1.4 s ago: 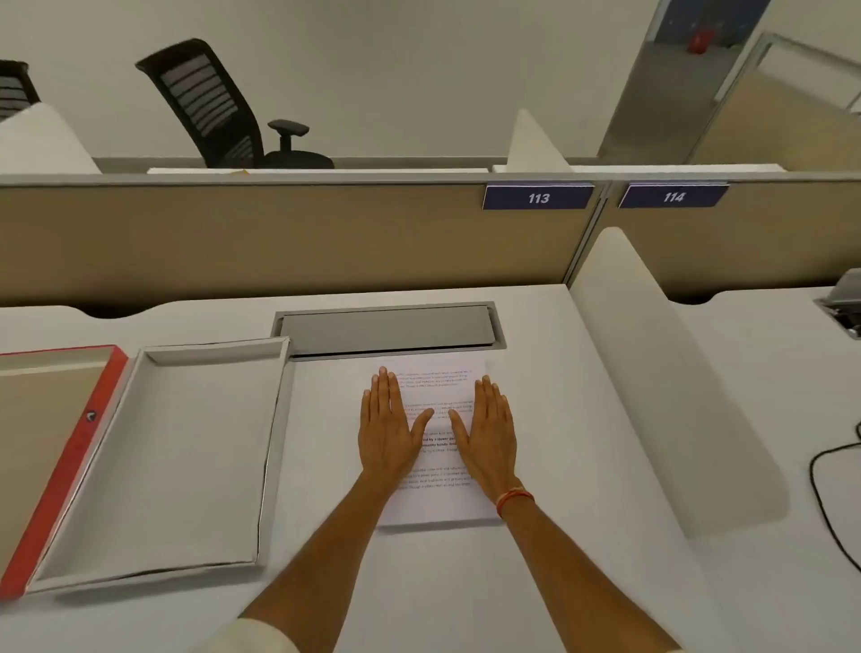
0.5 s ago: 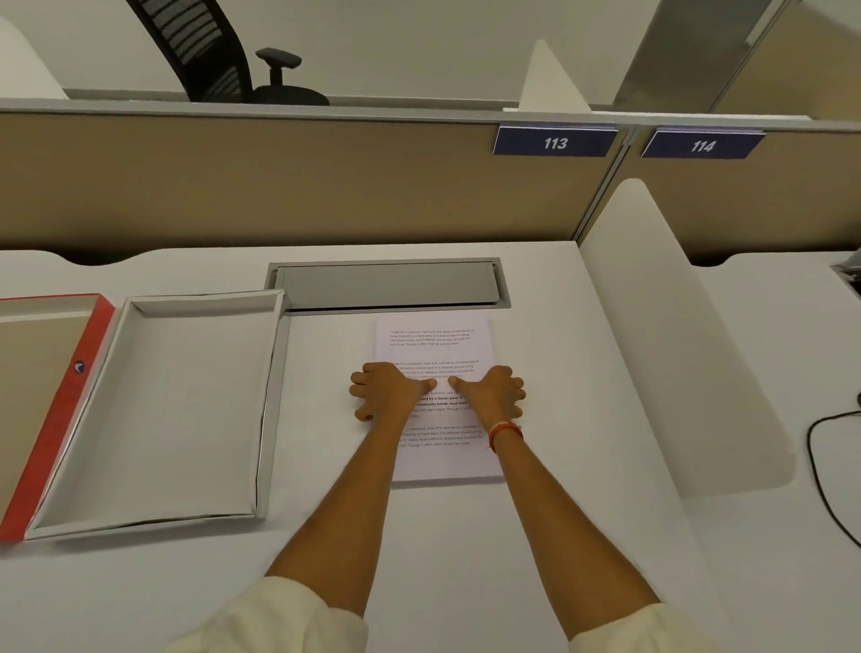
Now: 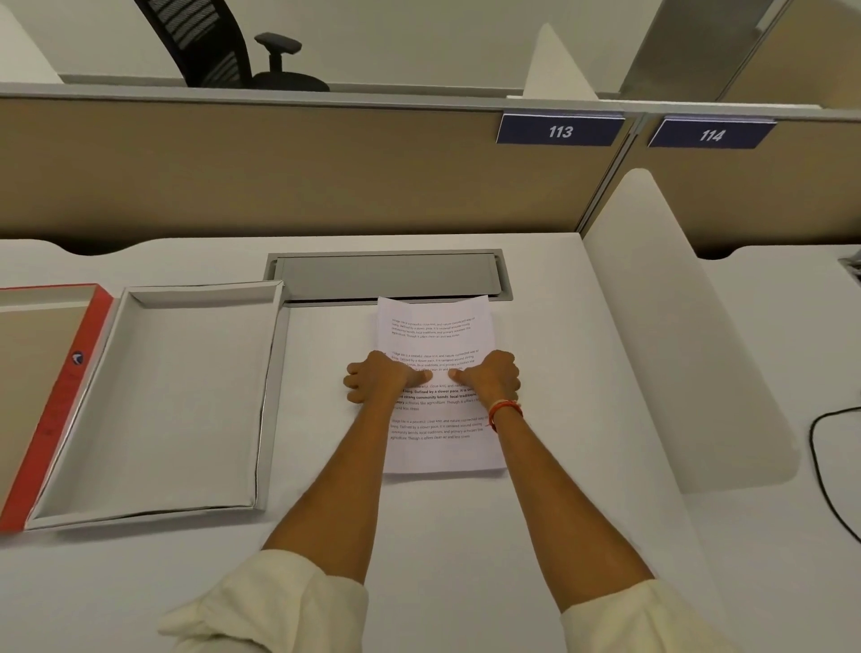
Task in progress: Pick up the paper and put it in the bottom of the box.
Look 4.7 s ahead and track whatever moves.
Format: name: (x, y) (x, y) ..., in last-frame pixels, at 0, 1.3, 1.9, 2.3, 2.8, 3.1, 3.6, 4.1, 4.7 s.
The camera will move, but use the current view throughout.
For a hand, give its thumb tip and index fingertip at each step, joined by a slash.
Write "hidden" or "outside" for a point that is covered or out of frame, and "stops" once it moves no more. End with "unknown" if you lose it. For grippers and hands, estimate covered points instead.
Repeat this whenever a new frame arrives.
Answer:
stack of printed paper: (439, 382) (456, 336) (456, 340) (454, 332) (444, 333) (436, 349) (360, 363) (213, 383) (158, 385)
left hand: (427, 372)/(380, 368) (436, 332)/(396, 313) (434, 340)/(385, 314) (432, 335)/(391, 311) (427, 319)/(389, 307) (419, 333)/(389, 325) (347, 344)/(317, 333) (202, 366)/(178, 358) (143, 375)/(131, 364)
right hand: (449, 369)/(488, 367) (471, 335)/(515, 319) (468, 344)/(526, 318) (466, 338)/(515, 322) (458, 325)/(502, 319) (450, 339)/(493, 331) (376, 351)/(422, 341) (236, 369)/(277, 356) (200, 377)/(224, 369)

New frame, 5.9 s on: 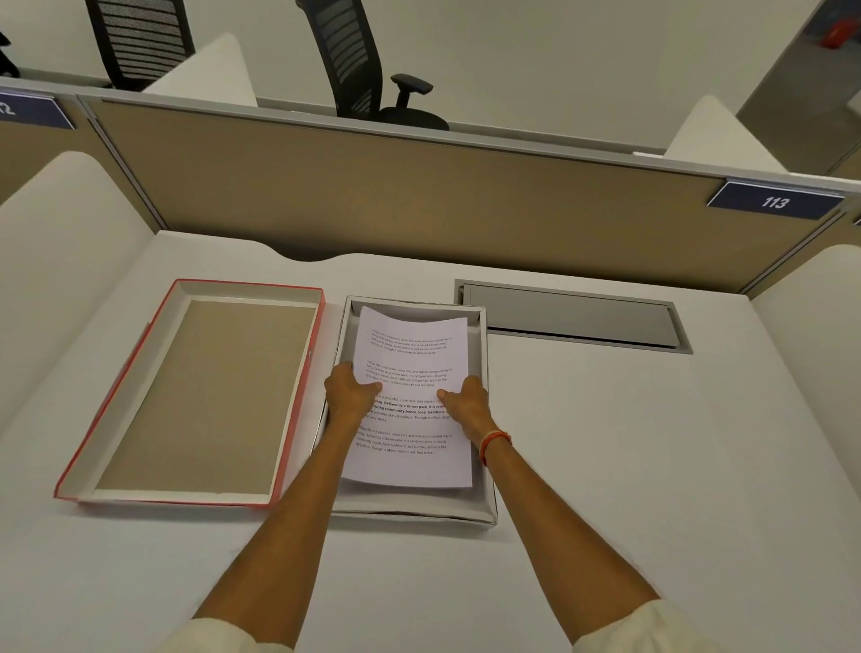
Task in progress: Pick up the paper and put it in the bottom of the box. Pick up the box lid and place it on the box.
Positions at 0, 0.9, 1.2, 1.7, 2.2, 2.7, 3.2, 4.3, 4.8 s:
left hand: (381, 384)/(366, 375) (383, 390)/(361, 378) (385, 390)/(359, 383) (387, 393)/(360, 380) (386, 390)/(360, 374) (416, 458)/(414, 445) (414, 449)/(404, 441) (414, 454)/(403, 444) (365, 421)/(371, 431)
right hand: (440, 393)/(457, 385) (437, 404)/(458, 390) (440, 410)/(463, 396) (439, 407)/(460, 393) (445, 404)/(459, 391) (436, 322)/(433, 310) (422, 315)/(420, 324) (415, 312)/(416, 325) (394, 302)/(397, 314)

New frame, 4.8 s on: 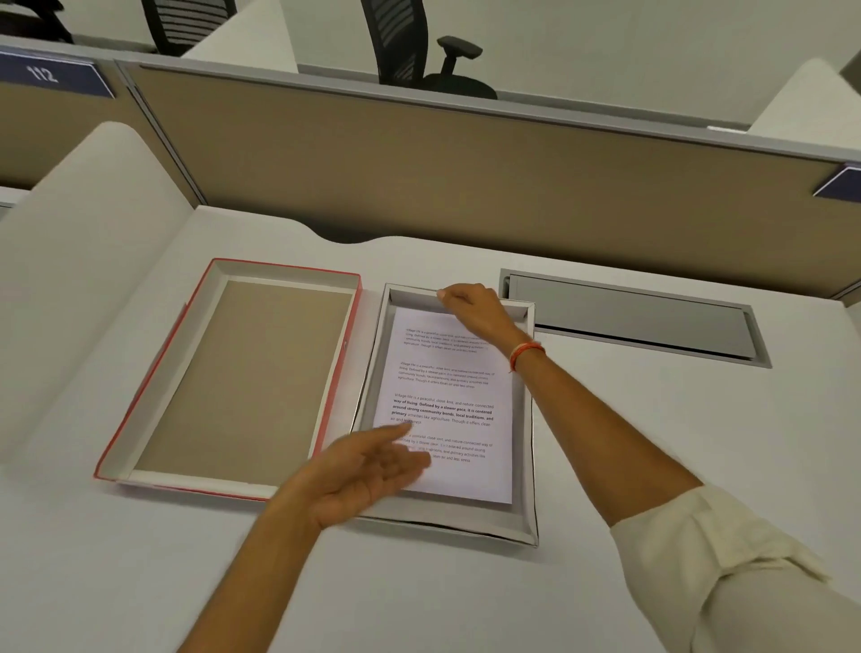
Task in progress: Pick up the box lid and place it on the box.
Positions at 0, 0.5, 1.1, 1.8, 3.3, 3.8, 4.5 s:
red-edged box lid: (248, 376) (250, 379) (248, 380) (254, 372) (445, 397) stops
left hand: (403, 431)/(408, 440) (177, 390)/(153, 363) (129, 404)/(127, 393) (114, 367)/(114, 354) (365, 376)/(357, 347) (374, 384)/(358, 350) (418, 372)/(397, 326)
right hand: (437, 296)/(440, 309) (313, 400)/(334, 380) (310, 426)/(316, 398) (136, 308)/(171, 346) (539, 394)/(550, 379) (536, 404)/(544, 387) (489, 378)/(521, 345)

